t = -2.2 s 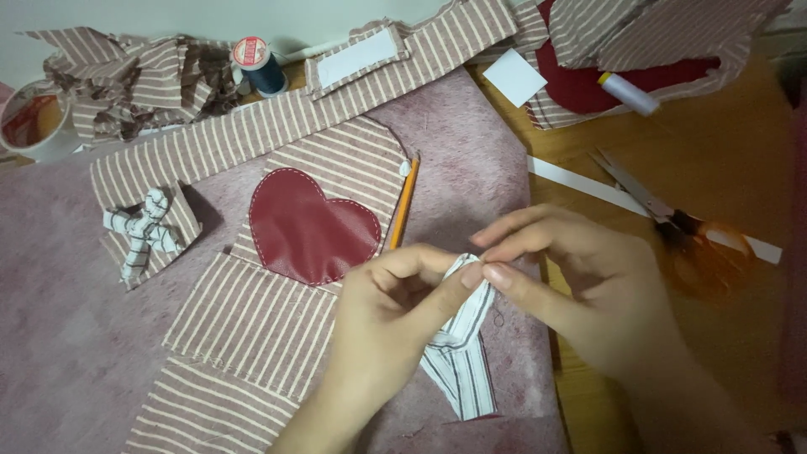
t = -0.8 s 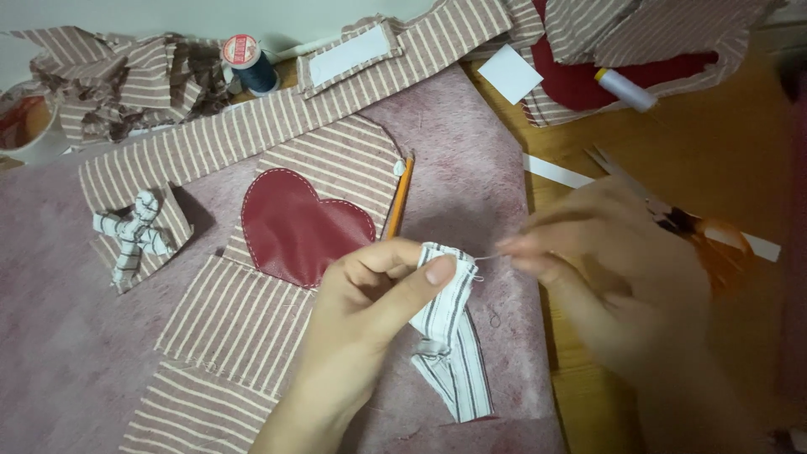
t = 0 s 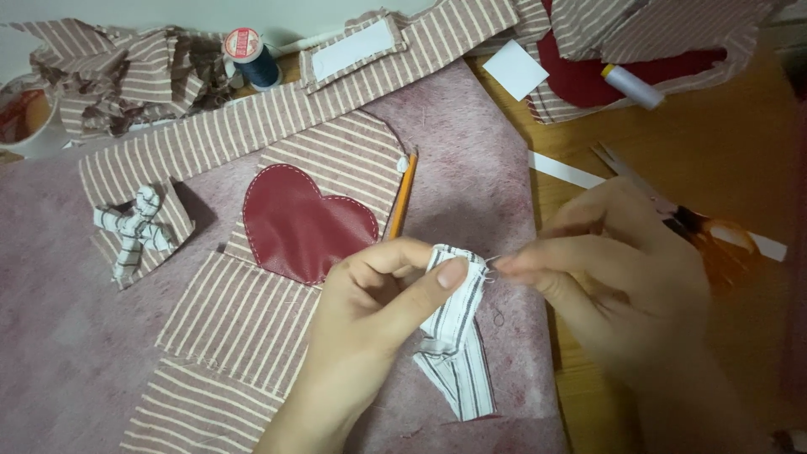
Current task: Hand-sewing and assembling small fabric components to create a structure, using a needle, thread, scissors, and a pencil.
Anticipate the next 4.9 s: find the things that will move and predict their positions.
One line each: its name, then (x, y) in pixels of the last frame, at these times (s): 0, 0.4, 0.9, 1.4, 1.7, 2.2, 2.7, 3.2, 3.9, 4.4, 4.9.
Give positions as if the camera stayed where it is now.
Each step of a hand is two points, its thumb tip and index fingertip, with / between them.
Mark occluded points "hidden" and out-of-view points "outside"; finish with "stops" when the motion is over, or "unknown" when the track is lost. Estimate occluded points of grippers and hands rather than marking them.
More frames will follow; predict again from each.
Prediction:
white fabric strip with dark stripes: (451, 328) (454, 329) (457, 330) (473, 339) (463, 334) (453, 327) (452, 328) (432, 357) stops
sewing needle with thread: (493, 259) (496, 259) (497, 258) (522, 257) (539, 256) (563, 263) (524, 258) hidden hidden hidden (311, 199)
orange-handled scissors: (687, 223) (687, 223) (687, 223) (687, 223) (687, 223) (687, 223) (687, 223) (687, 223) (692, 251) (739, 273) (479, 429)
left hand: (460, 269)/(467, 273) (464, 269)/(466, 278) (467, 273)/(473, 276) (483, 291)/(480, 288) (474, 267)/(472, 277) (458, 264)/(460, 273) (452, 259)/(453, 270) (445, 268)/(447, 200) (374, 249)/(400, 208) (368, 243)/(398, 213) (333, 221)/(367, 238)
right hand: (502, 260)/(506, 261) (509, 260)/(508, 266) (507, 269)/(507, 273) (495, 281)/(478, 280) (583, 261)/(591, 267) (661, 243)/(694, 246) (695, 217)/(675, 242) (556, 221)/(555, 215) (689, 279)/(708, 278) (749, 323)/(771, 287) (487, 450)/outside

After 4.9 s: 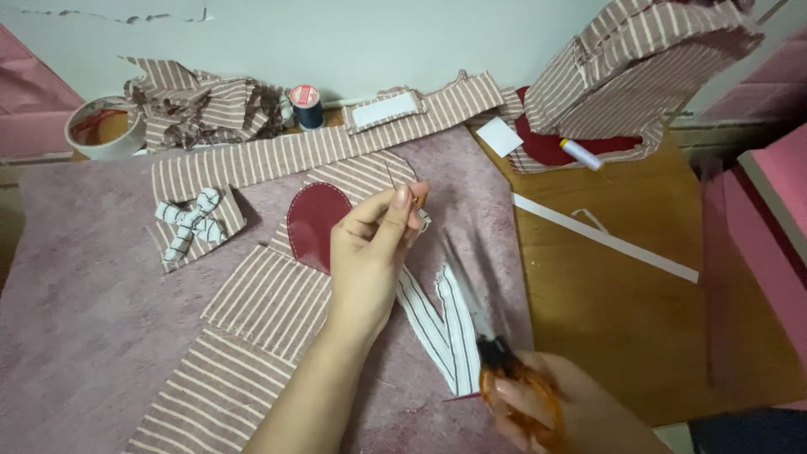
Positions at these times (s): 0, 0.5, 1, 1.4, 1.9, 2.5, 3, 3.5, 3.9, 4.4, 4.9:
white fabric strip with dark stripes: (435, 328) (435, 328) (435, 328) (435, 328) (435, 328) (435, 328) (435, 328) (435, 328) (435, 328) (435, 328) (443, 304)
sewing needle with thread: (391, 178) (392, 175) (396, 177) (400, 177) (467, 233) (533, 288) (533, 291) hidden hidden hidden hidden
orange-handled scissors: (493, 351) (464, 335) (471, 320) (485, 316) (590, 264) (584, 247) (574, 246) (633, 240) (590, 227) (606, 207) (620, 225)
left hand: (404, 193)/(422, 209) (405, 196)/(424, 212) (409, 198)/(432, 198) (412, 200)/(432, 206) (482, 254)/(498, 254) (519, 291)/(528, 306) (526, 305)/(531, 300) (478, 249)/(487, 244) (562, 315)/(560, 291) (372, 203)/(365, 202) (440, 220)/(438, 219)
right hand: (495, 382)/(485, 401) (486, 348)/(461, 401) (498, 328)/(472, 381) (507, 330)/(490, 374) (562, 299)/(566, 285) (540, 281)/(536, 279) (539, 278)/(539, 289) (626, 278)/(611, 272) (582, 254)/(592, 274) (598, 226)/(622, 217) (498, 216)/(488, 189)

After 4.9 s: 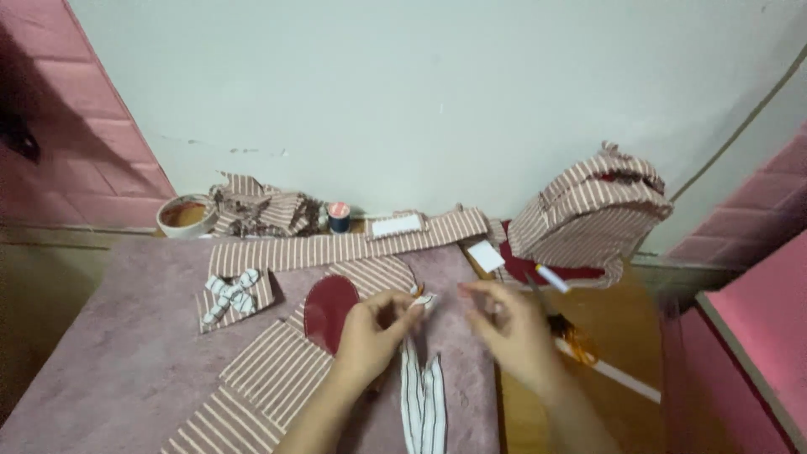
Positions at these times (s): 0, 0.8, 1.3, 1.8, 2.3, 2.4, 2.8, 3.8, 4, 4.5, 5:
white fabric strip with dark stripes: (420, 385) (454, 332) (406, 276) (324, 322) (332, 327) (318, 326) (323, 336) (325, 330) (355, 333) (349, 335) (348, 335)
orange pencil: (419, 291) (419, 291) (419, 291) (419, 291) (444, 323) (493, 299) (493, 327) (486, 325) (478, 329) (470, 332) (465, 332)
left hand: (424, 312)/(423, 312) (422, 359)/(428, 354) (271, 278)/(268, 258) (414, 322)/(407, 312) (426, 316)/(430, 316) (407, 316)/(417, 317) (398, 407)/(405, 384) (426, 313)/(414, 310) (459, 344)/(442, 331) (444, 324)/(443, 316) (447, 327)/(443, 317)
right hand: (469, 315)/(463, 293) (540, 268)/(539, 272) (538, 272)/(533, 280) (428, 377)/(423, 376) (465, 312)/(455, 312) (519, 284)/(503, 282) (497, 277)/(488, 298) (445, 326)/(481, 287) (465, 304)/(460, 303) (474, 301)/(460, 289) (452, 316)/(452, 319)

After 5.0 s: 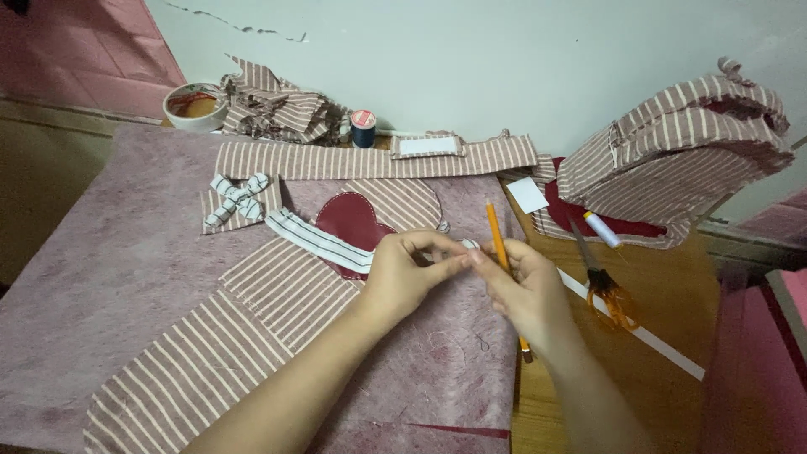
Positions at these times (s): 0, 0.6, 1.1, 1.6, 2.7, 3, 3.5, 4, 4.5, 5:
white fabric strip with dark stripes: (356, 259) (357, 260) (333, 249) stops
orange pencil: (506, 271) (506, 263) (491, 291) (493, 272) (497, 303) (502, 309) (518, 311) (520, 309) (521, 304) (544, 252)
left hand: (473, 266)/(470, 255) (462, 257)/(461, 248) (437, 223)/(430, 218) (443, 233)/(448, 222) (439, 230)/(440, 225) (441, 230)/(440, 225) (442, 228)/(445, 221) (451, 234)/(459, 217) (447, 235)/(453, 224) (451, 234)/(452, 224)
right hand: (480, 256)/(479, 259) (474, 258)/(475, 259) (478, 268)/(451, 252) (492, 257)/(468, 249) (480, 289)/(473, 273) (481, 286)/(477, 275) (497, 284)/(488, 269) (501, 280)/(492, 265) (503, 278)/(494, 253) (525, 266)/(509, 242)

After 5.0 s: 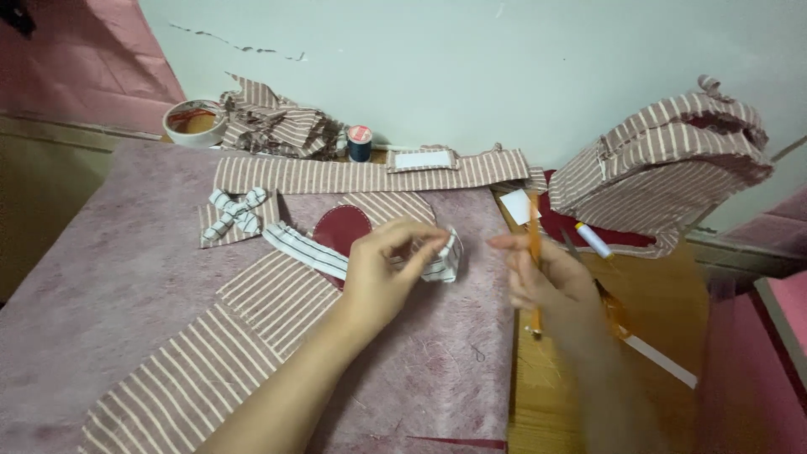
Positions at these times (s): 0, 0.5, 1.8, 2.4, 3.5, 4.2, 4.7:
white fabric strip with dark stripes: (334, 265) (360, 273) (346, 273) (352, 274) (354, 275) (343, 271) (359, 271)
orange pencil: (535, 262) (536, 275) (489, 261) (489, 261) (496, 261) (508, 319) (506, 331)
left hand: (445, 245)/(446, 235) (471, 280)/(477, 267) (454, 265)/(454, 242) (468, 270)/(466, 242) (464, 266)/(457, 267) (443, 248)/(434, 249) (466, 261)/(458, 258)
right hand: (517, 276)/(502, 253) (493, 267)/(491, 262) (496, 266)/(484, 245) (475, 270)/(471, 267) (476, 271)/(474, 264) (477, 282)/(466, 270) (478, 278)/(472, 246)

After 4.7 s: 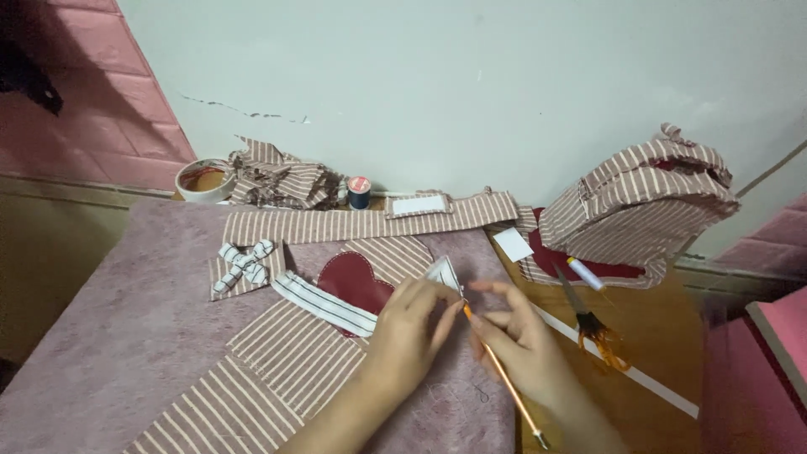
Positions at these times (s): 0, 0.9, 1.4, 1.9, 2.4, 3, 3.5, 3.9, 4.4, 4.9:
white fabric strip with dark stripes: (361, 322) (409, 279) (382, 279) (373, 277) (377, 286) (386, 303) (393, 304) (379, 278) (365, 264) (391, 274)
orange pencil: (503, 373) (509, 377) (488, 379) hidden hidden hidden hidden (498, 379) stops
left hand: (461, 307)/(454, 304) (464, 311)/(464, 303) (447, 295)/(438, 274) (425, 277)/(439, 277) (457, 306)/(449, 303) (448, 294)/(445, 289) (460, 305)/(459, 287) (416, 275)/(414, 273) (392, 251)/(398, 265) (449, 294)/(424, 312)
right hand: (473, 322)/(466, 291) (478, 319)/(467, 305) (461, 332)/(460, 314) (462, 329)/(451, 296) (464, 327)/(455, 289) (463, 328)/(464, 307) (469, 327)/(465, 285) (465, 342)/(449, 313) (461, 334)/(443, 307) (463, 328)/(453, 309)

